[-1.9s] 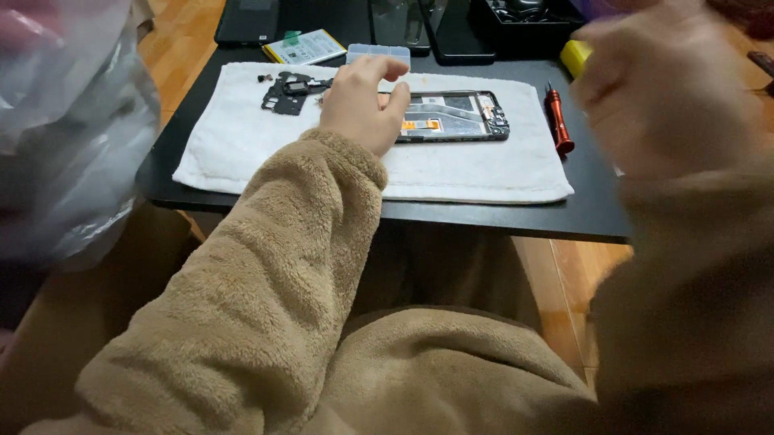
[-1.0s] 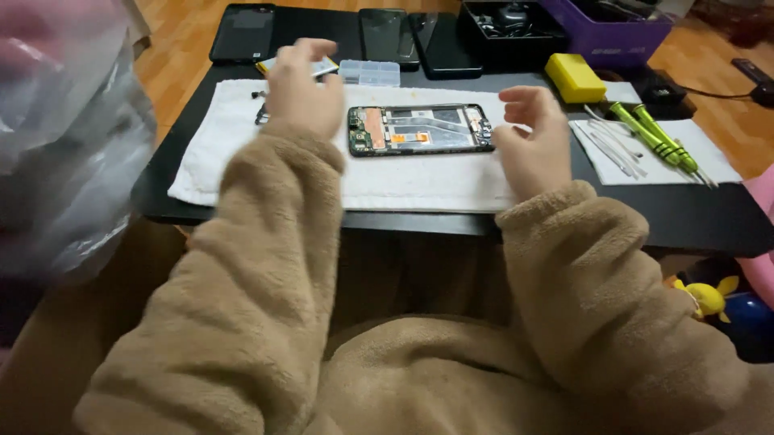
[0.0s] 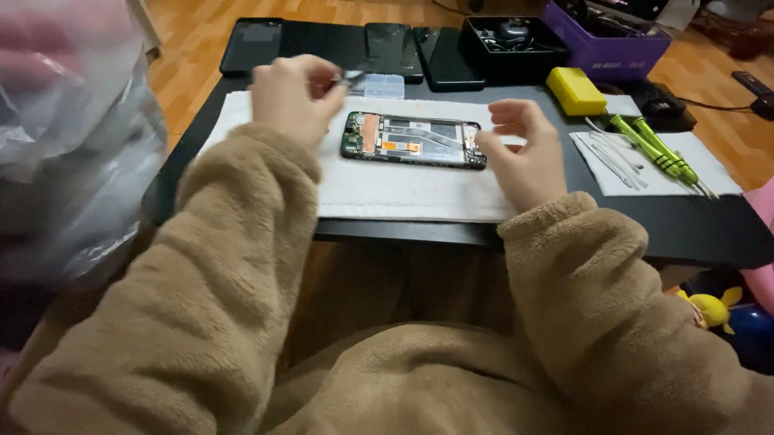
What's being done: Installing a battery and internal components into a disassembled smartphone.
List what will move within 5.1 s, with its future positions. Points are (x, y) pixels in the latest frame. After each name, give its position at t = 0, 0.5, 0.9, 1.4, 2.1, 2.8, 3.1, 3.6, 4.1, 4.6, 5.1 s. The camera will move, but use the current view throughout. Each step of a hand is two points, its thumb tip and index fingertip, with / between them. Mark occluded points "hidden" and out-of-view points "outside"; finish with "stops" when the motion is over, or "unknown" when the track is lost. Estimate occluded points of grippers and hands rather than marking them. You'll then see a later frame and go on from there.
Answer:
narrow black speaker module: (347, 79) (503, 125) (518, 122) (515, 121) (511, 121) (503, 118) (500, 115) (477, 126) (474, 136) (473, 141) (474, 142)
left hand: (344, 91)/(345, 78) (466, 134)/(470, 123) (466, 152)/(478, 150) (469, 159)/(473, 163) (470, 159)/(474, 158) (466, 160)/(470, 167) (465, 159)/(469, 166) (445, 136)/(462, 141) (459, 149)/(473, 147) (458, 149)/(473, 146) (456, 152)/(476, 136)
right hand: (480, 131)/(487, 111) (511, 117)/(524, 98) (529, 115)/(542, 97) (526, 116)/(540, 97) (522, 113)/(536, 100) (511, 116)/(522, 105) (511, 115)/(520, 106) (493, 129)/(494, 116) (490, 145)/(476, 134) (481, 152)/(482, 123) (501, 148)/(492, 117)

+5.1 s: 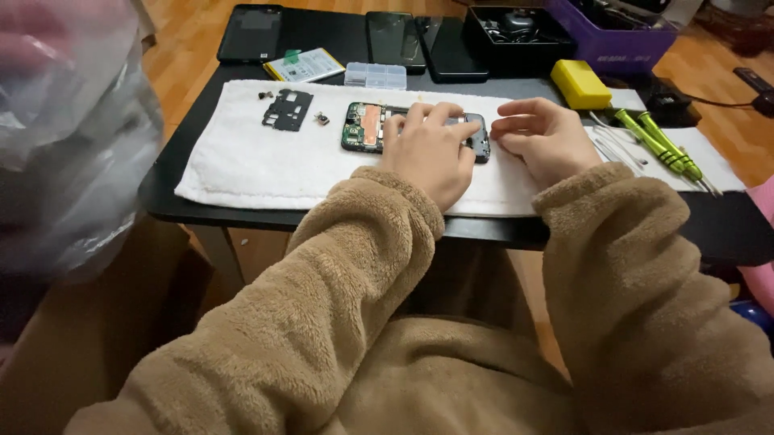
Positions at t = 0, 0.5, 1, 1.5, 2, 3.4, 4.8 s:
left hand: (460, 146)/(480, 131) (471, 151)/(482, 150) (466, 146)/(478, 150) (458, 145)/(476, 139) (465, 148)/(472, 141) (461, 141)/(471, 127) (469, 141)/(473, 124)
right hand: (506, 143)/(497, 111) (498, 145)/(496, 118) (483, 157)/(483, 126) (479, 156)/(474, 112) (474, 159)/(466, 117) (486, 162)/(466, 110) (492, 135)/(475, 106)

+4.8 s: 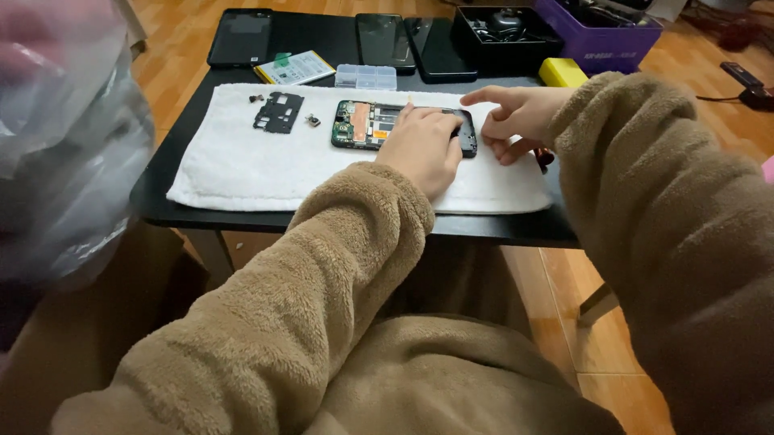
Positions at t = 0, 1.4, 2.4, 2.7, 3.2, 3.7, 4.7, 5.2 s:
silver and black camera module: (313, 121) (313, 121) hidden hidden (347, 131) (344, 133) (347, 140) (346, 139)
left hand: (459, 140)/(463, 123) (274, 107)/(284, 106) (332, 127)/(332, 124) (326, 116)/(331, 113) (341, 131)/(349, 123) (339, 130)/(340, 135) (325, 140)/(342, 141) (325, 144)/(339, 147)
right hand: (482, 133)/(465, 105) (446, 106)/(445, 57) (404, 131)/(393, 129) (403, 131)/(392, 131) (401, 131)/(386, 131) (382, 142)/(363, 141) (371, 157)/(355, 142) (370, 159)/(360, 150)

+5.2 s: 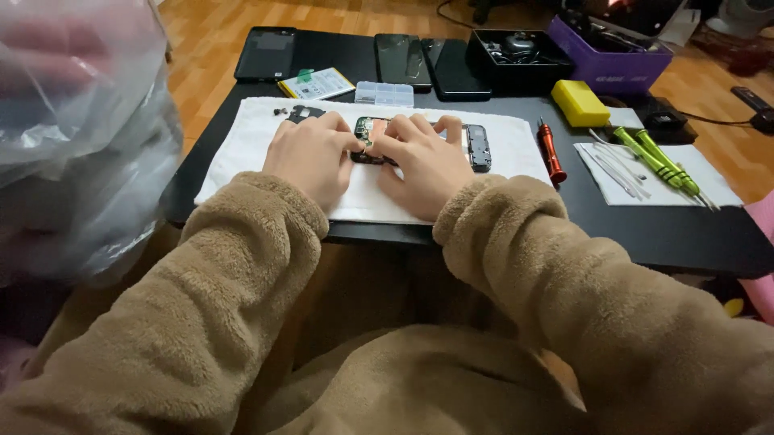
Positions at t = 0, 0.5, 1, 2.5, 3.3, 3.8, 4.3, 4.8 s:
right hand: (389, 168)/(379, 160) (389, 167)/(378, 154) (386, 165)/(379, 159) (383, 165)/(371, 149) (375, 172)/(376, 157) (368, 170)/(367, 151) (378, 165)/(373, 154) (368, 158)/(379, 155)

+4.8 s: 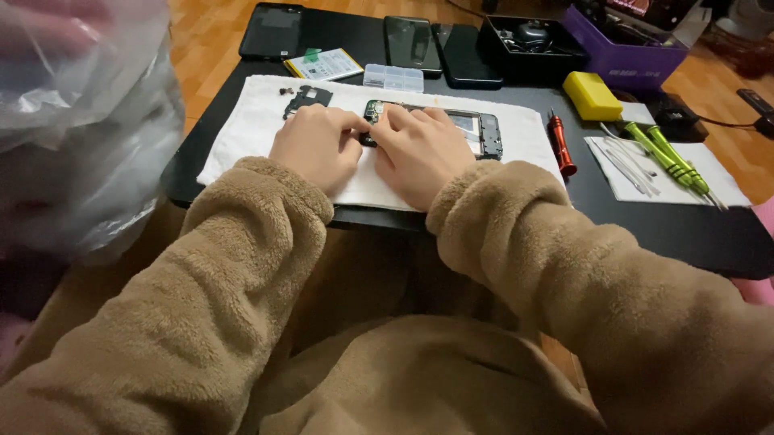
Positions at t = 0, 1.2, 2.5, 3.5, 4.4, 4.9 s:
tiny black camera module: (287, 91) (291, 96) (372, 118) stops
left hand: (353, 141)/(370, 136) (284, 100)/(288, 96) (367, 120)/(366, 117) (364, 122)/(369, 114) (354, 127)/(364, 130) (357, 128)/(364, 127)
right hand: (377, 146)/(387, 143) (389, 158)/(389, 142) (384, 148)/(370, 125) (381, 151)/(379, 127) (378, 154)/(385, 132) (379, 152)/(385, 133)

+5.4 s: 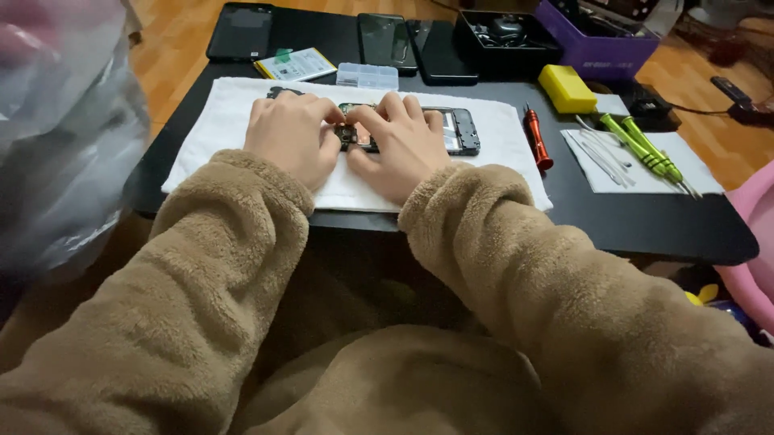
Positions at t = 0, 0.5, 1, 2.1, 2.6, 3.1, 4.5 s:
black motherboard cover plate: (281, 92) (281, 92) (281, 92) (281, 104) (353, 112) (357, 126) (357, 127)
left hand: (330, 132)/(336, 127) (328, 130)/(337, 127) (329, 132)/(336, 127) (280, 107)/(262, 85) (338, 106)/(329, 99) (346, 122)/(340, 117) (345, 121)/(354, 116)
right hand: (350, 153)/(351, 128) (351, 151)/(355, 127) (349, 152)/(354, 130) (353, 139)/(366, 104) (374, 129)/(380, 96) (373, 142)/(375, 102) (363, 142)/(366, 126)

